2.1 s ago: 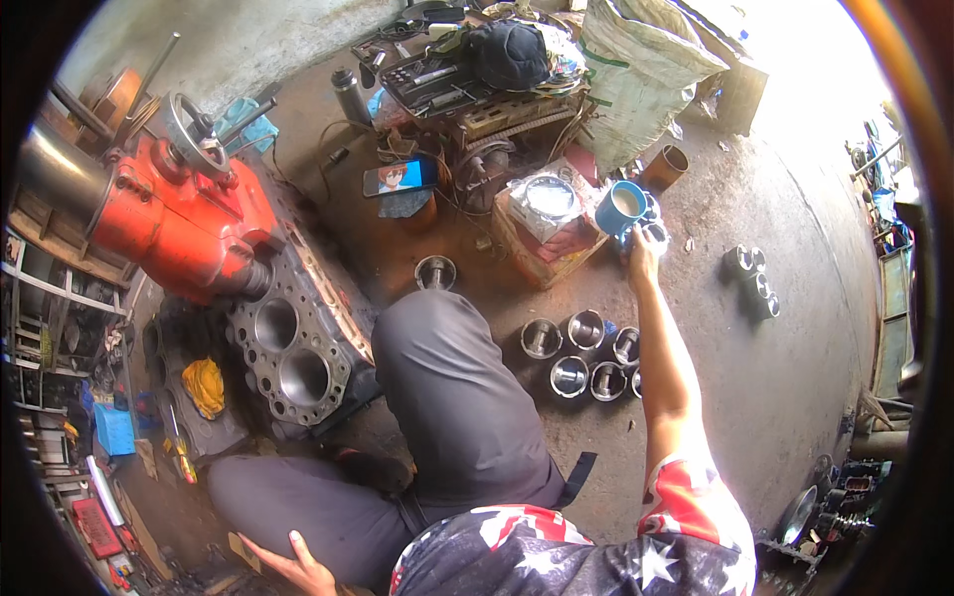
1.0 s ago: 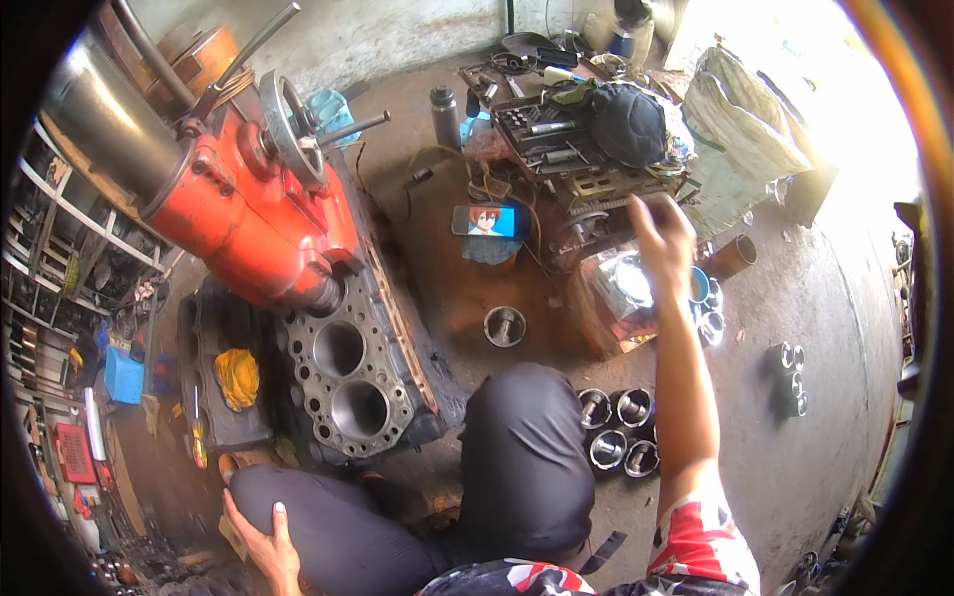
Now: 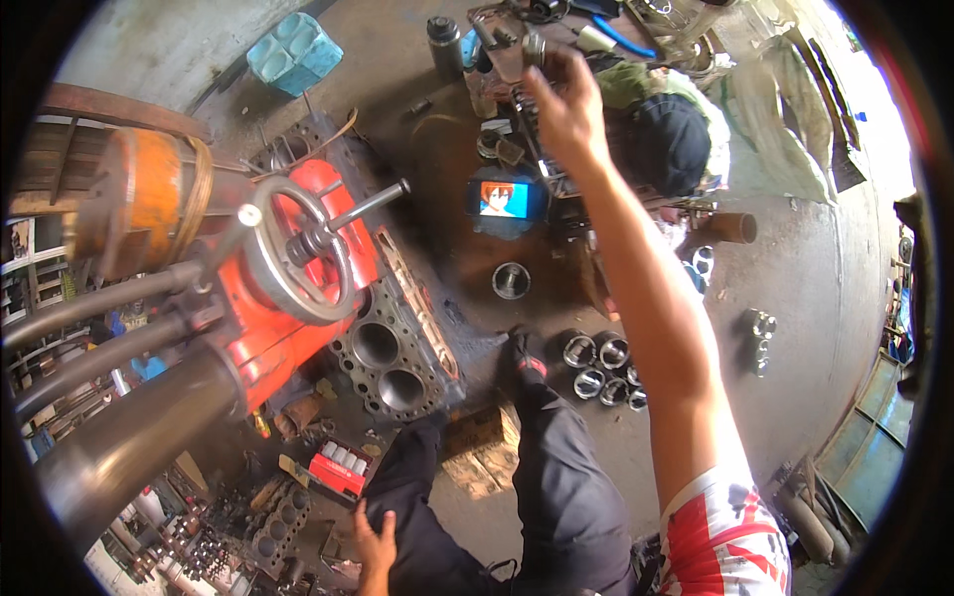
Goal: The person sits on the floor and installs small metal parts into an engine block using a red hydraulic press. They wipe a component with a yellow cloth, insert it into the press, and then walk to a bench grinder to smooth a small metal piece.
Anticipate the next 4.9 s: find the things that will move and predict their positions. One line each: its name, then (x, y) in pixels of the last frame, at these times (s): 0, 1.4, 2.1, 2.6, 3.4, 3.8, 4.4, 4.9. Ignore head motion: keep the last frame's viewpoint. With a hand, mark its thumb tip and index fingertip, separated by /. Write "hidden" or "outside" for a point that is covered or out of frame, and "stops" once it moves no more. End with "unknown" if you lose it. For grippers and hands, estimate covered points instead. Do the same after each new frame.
small steel cylindrical cutter holder: (534, 49) outside (624, 581) (652, 543) (668, 503) (721, 514) (833, 395) (838, 389)
left hand: (393, 517)/(363, 501) outside (640, 574)/(627, 581) (665, 538)/(653, 548) (684, 493)/(675, 501) (722, 508)/(722, 516) (838, 379)/(832, 393) (841, 373)/(837, 385)
right hand: (527, 75)/(539, 56) outside/(615, 578) (767, 510)/(768, 505) (804, 457)/(801, 453) (865, 322)/(861, 309) (799, 121)/(787, 108) (668, 20)/(664, 8) (665, 20)/(657, 19)

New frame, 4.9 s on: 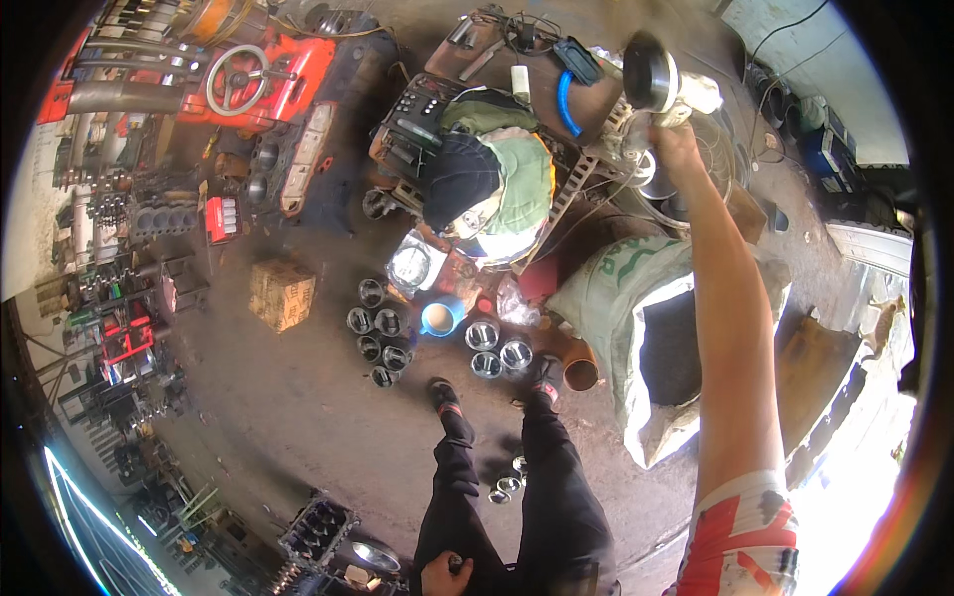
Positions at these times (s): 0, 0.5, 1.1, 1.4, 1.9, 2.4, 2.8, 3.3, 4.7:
small steel cylindrical cutter holder: (455, 563) (445, 556) (369, 524) (308, 520) (308, 519) (237, 470) (196, 396) (163, 297) (124, 270)
left hand: (472, 560)/(460, 561) (463, 557)/(449, 554) (381, 526)/(377, 522) (314, 520)/(315, 523) (311, 515)/(313, 519) (244, 471)/(240, 471) (214, 409)/(213, 412) (166, 306)/(166, 297) (122, 281)/(122, 278)
right hand: (644, 124)/(643, 120) (704, 207)/(714, 184) (492, 469)/(519, 458) (437, 491)/(445, 493) (329, 439)/(338, 444) (180, 376)/(192, 369) (255, 381)/(275, 389) (241, 427)/(243, 424) (146, 313)/(161, 314)

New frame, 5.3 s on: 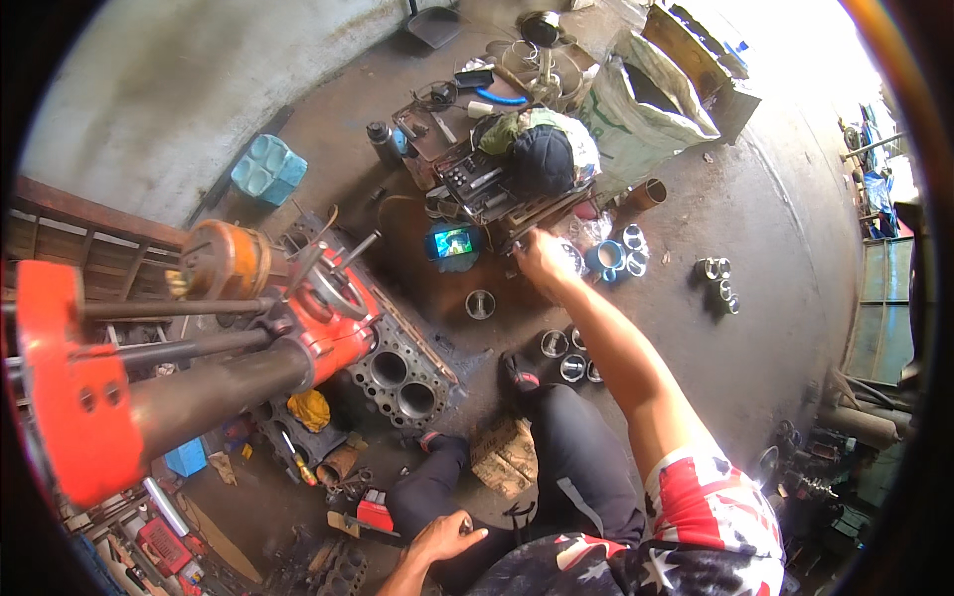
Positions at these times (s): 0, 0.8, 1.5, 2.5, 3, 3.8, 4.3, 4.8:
small steel cylindrical cutter holder: (465, 527) (469, 441) (377, 406) (424, 390) (425, 389) (448, 425) (442, 402) (438, 405)
long metal micrometer gauge: hidden (491, 154) (501, 310) (450, 381) (454, 383) (469, 387) (469, 384) (459, 384)
left hand: (484, 532)/(465, 530) (479, 443)/(473, 430) (378, 416)/(359, 403) (426, 389)/(412, 376) (433, 395)/(421, 379) (456, 425)/(442, 424) (290, 397)/(277, 396) (286, 410)/(284, 405)
right hand: (514, 250)/(528, 243) (483, 143)/(493, 153) (466, 335)/(470, 314) (437, 402)/(442, 391) (439, 410)/(443, 394) (450, 419)/(453, 402) stops

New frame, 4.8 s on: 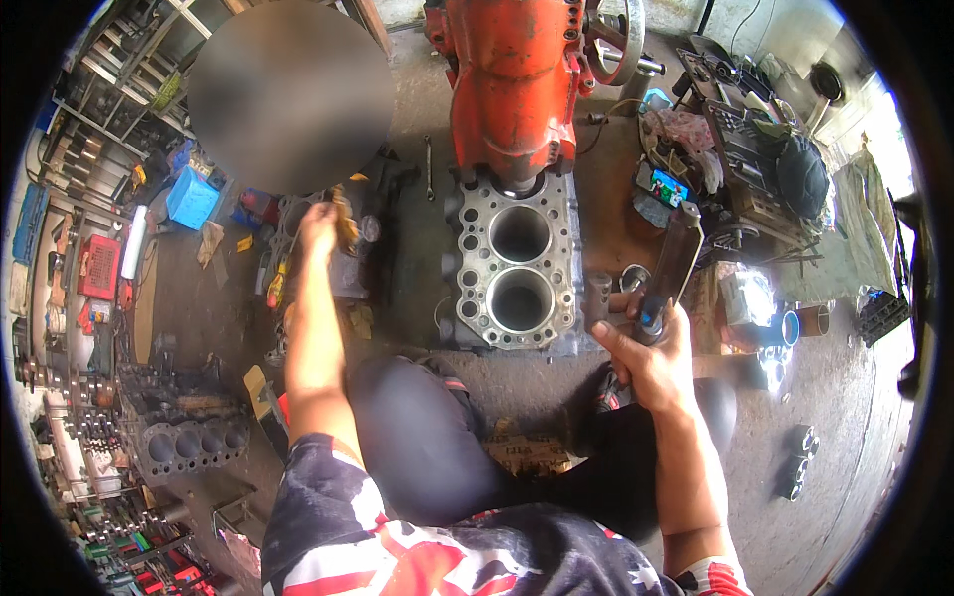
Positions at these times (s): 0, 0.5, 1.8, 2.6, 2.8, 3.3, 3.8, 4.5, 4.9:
small steel cylindrical cutter holder: (596, 299) (567, 316) (593, 348) (579, 348) (581, 345) (586, 338) (575, 350) (571, 318) (606, 290)
long metal micrometer gauge: (665, 283) (632, 283) (668, 306) (620, 314) (613, 316) (647, 308) (608, 313) (623, 273) (667, 281)
yellow cloth: (343, 221) (390, 244) (523, 324) (538, 378) (520, 382) (406, 257) (359, 217) (356, 226) (356, 226)
left hand: (331, 210)/(333, 205) (327, 222)/(348, 195) (509, 273)/(517, 266) (545, 336)/(551, 322) (545, 339)/(552, 319) (408, 209)/(403, 191) (363, 241)/(350, 215) (308, 377)/(326, 332) (594, 296)/(591, 281)
right hand: (594, 328)/(630, 317) (575, 348)/(593, 321) (600, 375)/(627, 347) (587, 383)/(593, 340) (589, 385)/(586, 334) (593, 369)/(611, 348) (586, 383)/(591, 339) (579, 355)/(585, 311) (615, 324)/(627, 303)

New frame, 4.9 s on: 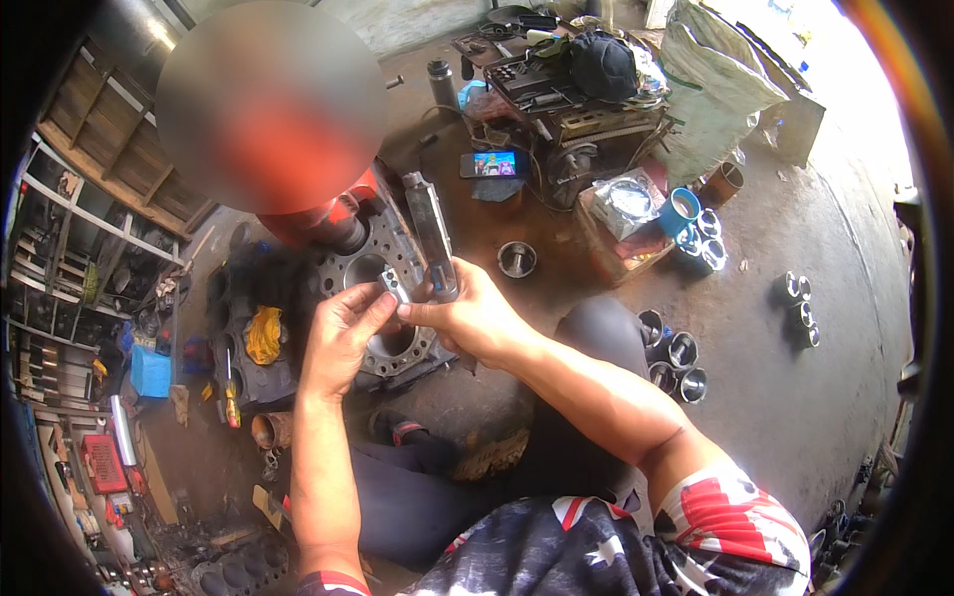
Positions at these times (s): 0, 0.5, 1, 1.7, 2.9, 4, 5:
small steel cylindrical cutter holder: (394, 288) (375, 277) (367, 303) (380, 322) (391, 322) stops
long metal micrometer gauge: (434, 250) (446, 258) (448, 270) (441, 271) stops
left hand: (389, 297)/(395, 287) (378, 282)/(375, 263) (375, 310)/(350, 275) (374, 324)/(355, 294) (392, 334)/(368, 295) (399, 345)/(372, 301) (402, 341)/(375, 303)
right hand: (399, 310)/(414, 288) (411, 300)/(425, 291) (415, 306)/(431, 304) (413, 312)/(431, 312) (412, 316)/(427, 315) stops

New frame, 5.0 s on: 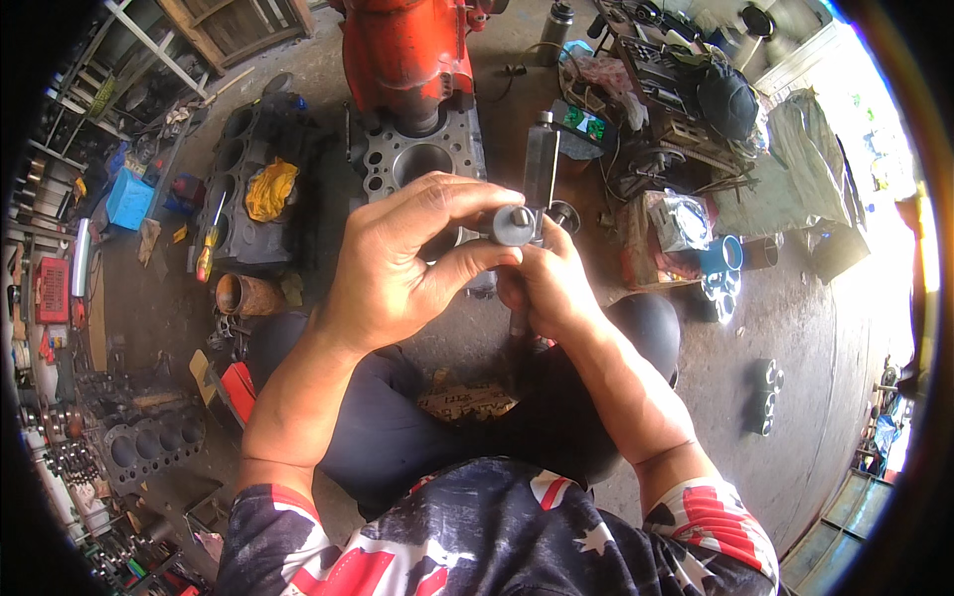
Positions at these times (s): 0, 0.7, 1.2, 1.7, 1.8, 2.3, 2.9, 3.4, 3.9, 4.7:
small steel cylindrical cutter holder: (513, 225) (490, 217) (489, 219) (485, 216) (485, 216) (485, 216) (433, 203) (424, 221) (395, 205) (344, 178)
long metal micrometer gauge: (538, 197) (534, 204) (533, 203) (532, 202) (532, 202) (534, 204) (498, 224) (465, 247) (480, 178) (462, 163)
left hand: (510, 253)/(510, 196) (503, 230)/(494, 211) (501, 229)/(492, 208) (495, 227)/(489, 211) (496, 226)/(489, 210) (499, 229)/(491, 210) (477, 200)/(461, 209) (466, 213)/(451, 232) (372, 140)/(382, 165) (331, 145)/(352, 145)
right hand: (489, 232)/(499, 234) (487, 232)/(497, 236) (488, 233)/(497, 238) (487, 235)/(497, 239) (487, 235)/(497, 239) (487, 237)/(498, 239) (467, 275)/(470, 276) (461, 294)/(495, 288) (473, 208)/(501, 212) (448, 195)/(486, 203)

